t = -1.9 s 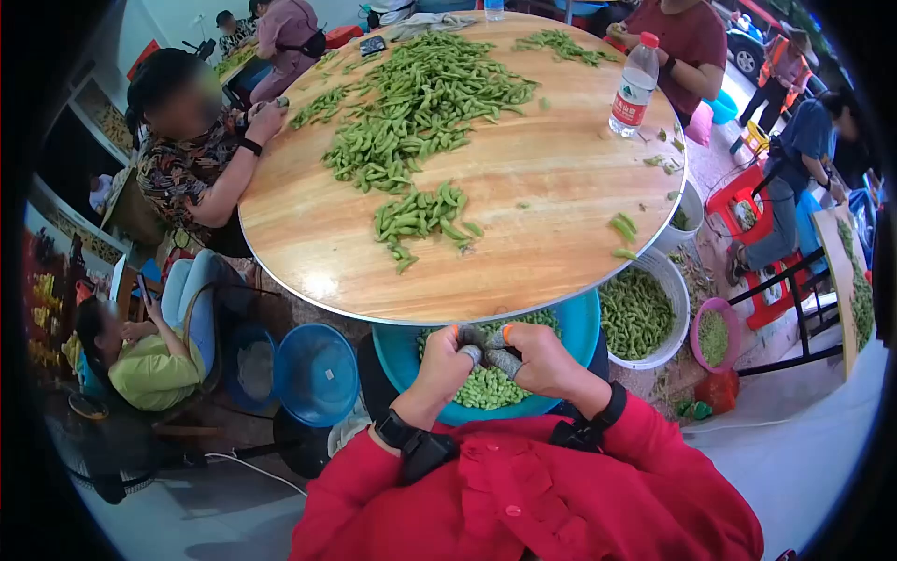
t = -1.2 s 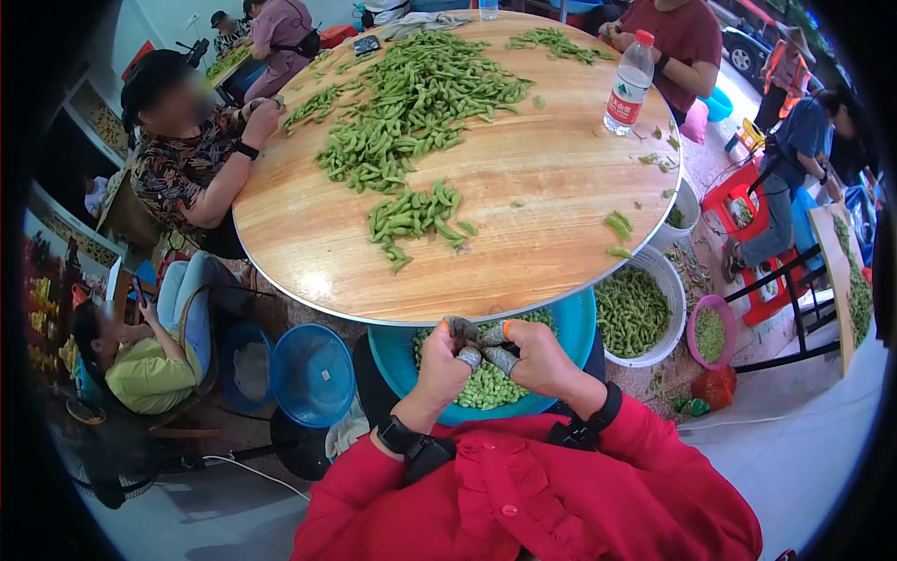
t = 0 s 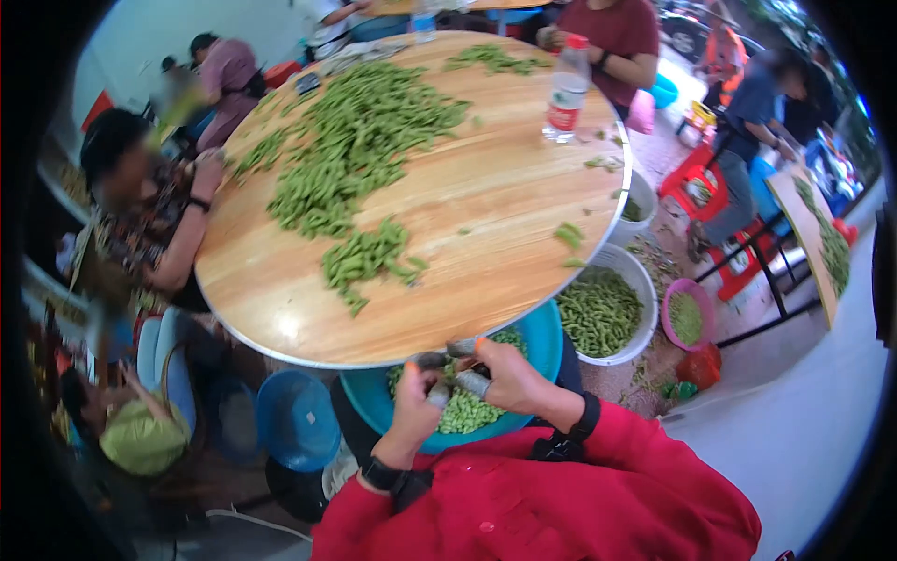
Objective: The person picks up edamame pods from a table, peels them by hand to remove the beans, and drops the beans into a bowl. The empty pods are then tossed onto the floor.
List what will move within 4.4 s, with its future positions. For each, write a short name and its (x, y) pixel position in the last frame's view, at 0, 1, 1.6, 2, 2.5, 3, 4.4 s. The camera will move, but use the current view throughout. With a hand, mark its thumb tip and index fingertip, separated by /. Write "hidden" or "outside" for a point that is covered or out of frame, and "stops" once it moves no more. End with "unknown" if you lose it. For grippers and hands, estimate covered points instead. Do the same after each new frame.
green edamame pod: (450, 369) (448, 373) (443, 372) (450, 367) (455, 379) (460, 385) (450, 369)
left hand: (443, 385)/(440, 360) (446, 386)/(443, 372) (444, 378)/(442, 359) (452, 378)/(449, 359) (449, 391)/(444, 377) (457, 395)/(453, 383) (437, 369)/(437, 360)
right hand: (462, 374)/(459, 361) (457, 364)/(454, 371) (443, 369)/(439, 370) (458, 351)/(454, 358) (464, 375)/(461, 372) (469, 382)/(465, 381) (459, 371)/(446, 363)

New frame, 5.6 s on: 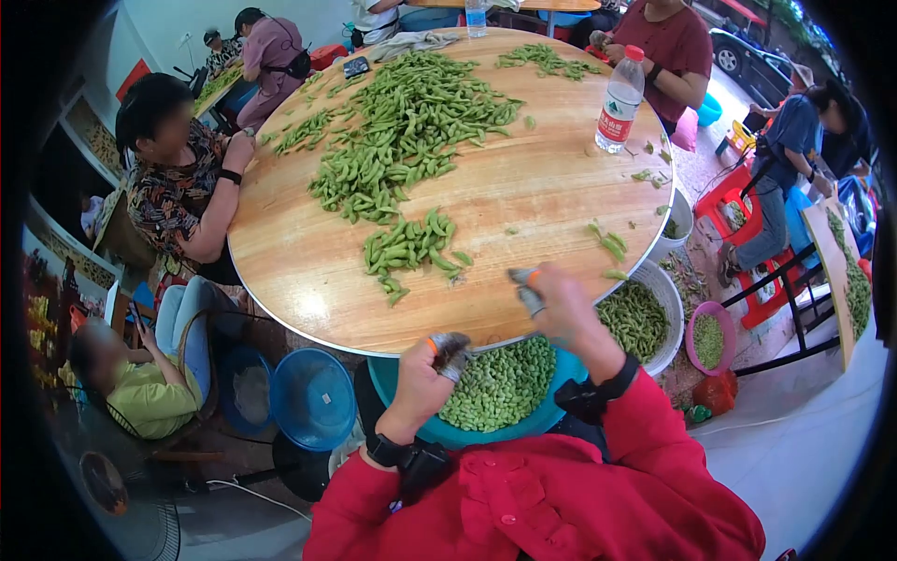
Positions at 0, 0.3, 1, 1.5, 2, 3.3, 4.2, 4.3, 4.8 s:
green edamame pod: (462, 258) (462, 258) (483, 319) (500, 368) (493, 394) (473, 381) (596, 303) hidden hidden
left hand: (464, 356)/(464, 341) (432, 299)/(431, 288) (472, 307)/(470, 299) (496, 382)/(495, 364) (483, 408)/(477, 399) (466, 383)/(468, 376) (439, 270)/(438, 257) (440, 265)/(437, 253) (473, 333)/(467, 322)
right hand: (526, 292)/(520, 280) (495, 290)/(487, 282) (521, 323)/(518, 297) (509, 373)/(500, 362) (507, 401)/(498, 397) (482, 390)/(480, 384) (598, 312)/(596, 299) (581, 319)/(581, 305) (506, 333)/(493, 322)

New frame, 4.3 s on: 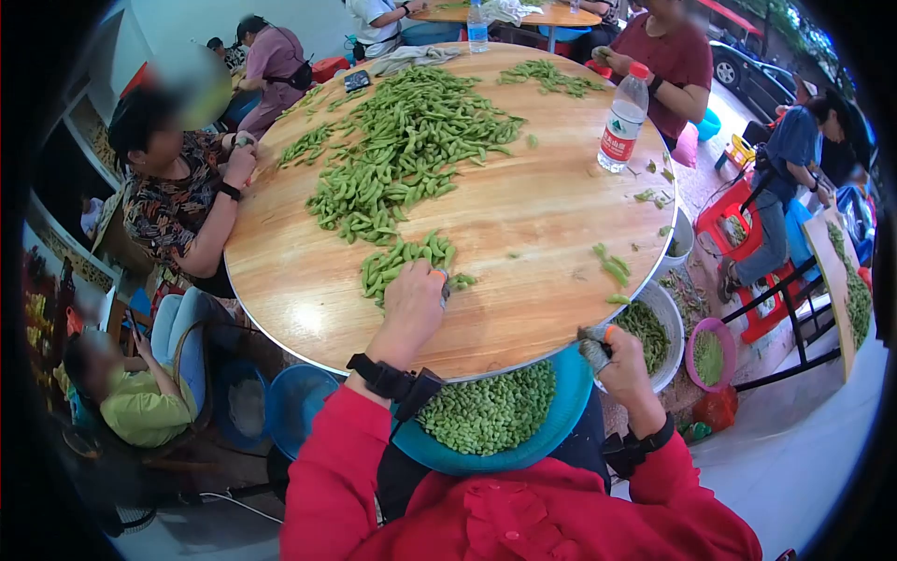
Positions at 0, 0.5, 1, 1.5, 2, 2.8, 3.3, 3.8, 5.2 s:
green edamame pod: hidden (479, 348) (486, 382) (484, 392) (480, 392) (485, 393) (485, 393) (485, 390) (477, 388)
left hand: (438, 289)/(436, 277) (472, 361)/(466, 350) (476, 396)/(473, 385) (478, 406)/(474, 388) (470, 400)/(476, 407) (483, 414)/(477, 402) (479, 413)/(475, 405) (478, 412)/(472, 396) (473, 400)/(477, 394)
right hand: (583, 346)/(583, 332) (506, 362)/(493, 350) (495, 384)/(492, 389) (492, 392)/(487, 393) (496, 401)/(487, 398) (499, 393)/(491, 395) (495, 395)/(488, 396) (489, 397)/(488, 404) (482, 399)/(477, 393)

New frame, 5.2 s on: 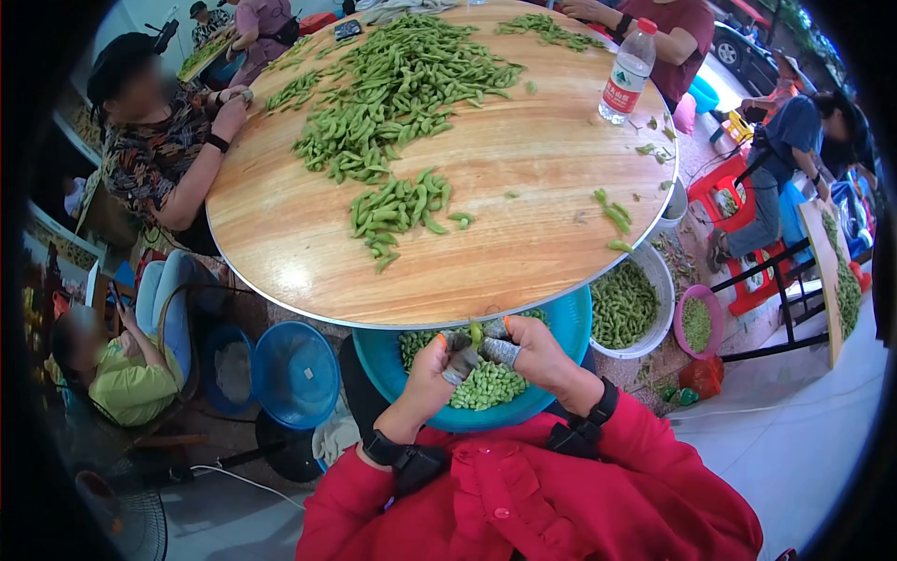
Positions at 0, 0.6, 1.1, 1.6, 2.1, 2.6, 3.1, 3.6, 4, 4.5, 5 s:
green edamame pod: (476, 334) (474, 344) (479, 350) (477, 358) (473, 370) (497, 348) (493, 347) (492, 343) (503, 334) (511, 344) (512, 343)
left hand: (472, 347)/(476, 341) (466, 361)/(466, 344) (476, 364)/(474, 348) (475, 369)/(484, 350) (486, 383)/(486, 356) (492, 364)/(489, 340) (486, 357)/(489, 334) (489, 365)/(499, 334) (499, 348)/(491, 327) (495, 360)/(498, 340) (496, 354)/(495, 338)
right hand: (482, 347)/(476, 340) (491, 356)/(501, 349) (488, 355)/(484, 344) (486, 369)/(487, 357) (493, 377)/(497, 365) (510, 348)/(497, 340) (509, 352)/(498, 333) (497, 368)/(485, 347) (523, 336)/(506, 313) (518, 354)/(503, 342) (522, 350)/(506, 338)

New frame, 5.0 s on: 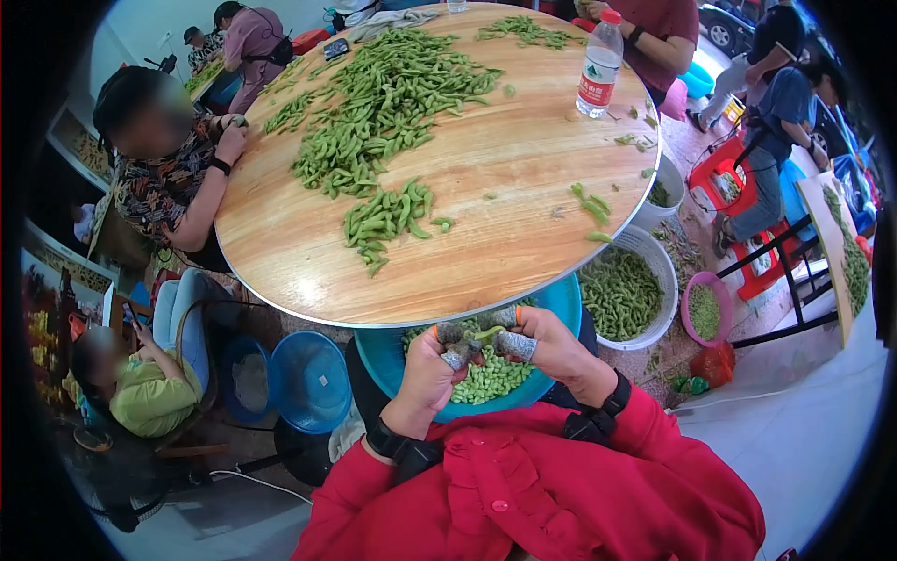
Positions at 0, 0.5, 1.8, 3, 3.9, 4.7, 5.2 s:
short curved edamame pod: (443, 220) (443, 220) (443, 220) (443, 220) (443, 220) (482, 292) (481, 319)
left hand: (473, 345)/(471, 330) (473, 343)/(473, 331) (480, 348)/(477, 343) (449, 284)/(454, 273) (476, 293)/(468, 280) (477, 299)/(465, 272) (474, 332)/(480, 329)
right hand: (494, 340)/(481, 330) (495, 343)/(478, 332) (503, 352)/(494, 347) (590, 250)/(596, 227) (532, 232)/(534, 219) (503, 284)/(491, 268) (493, 310)/(487, 294)

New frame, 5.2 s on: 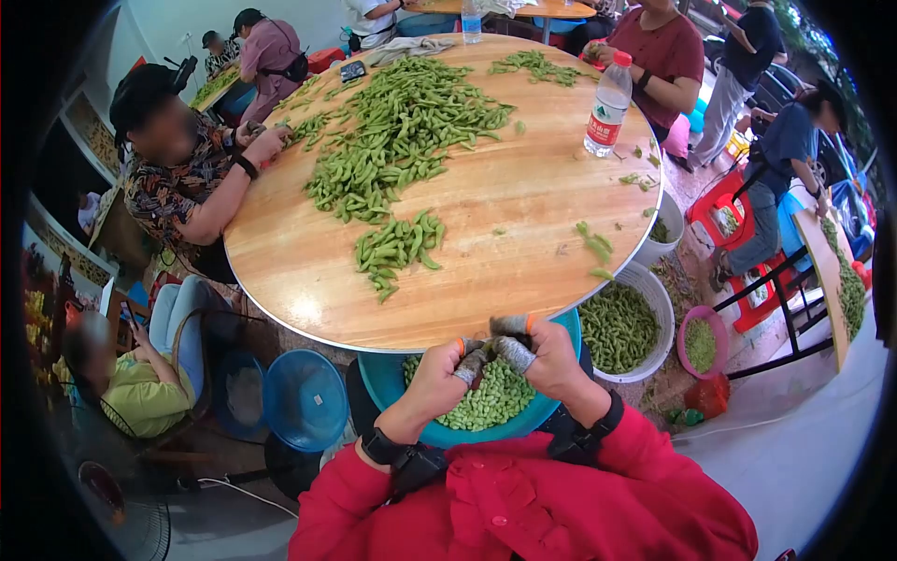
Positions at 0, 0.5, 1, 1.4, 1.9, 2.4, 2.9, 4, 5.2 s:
handful of edamame pods: hidden hidden hidden hidden hidden hidden (351, 206) (351, 206) (433, 216)
left hand: (480, 361)/(487, 359) (476, 376)/(470, 365) (483, 372)/(478, 359) (469, 365)/(460, 342) (457, 373)/(457, 359) (483, 391)/(491, 364) (382, 521)/(380, 490) (323, 224)/(308, 212) (433, 240)/(423, 212)
right hand: (501, 340)/(495, 325) (502, 363)/(492, 354) (502, 356)/(494, 347) (631, 304)/(626, 292) (519, 377)/(515, 353) (625, 310)/(633, 299) (543, 265)/(545, 248) (530, 260)/(532, 246) (531, 258)/(531, 241)

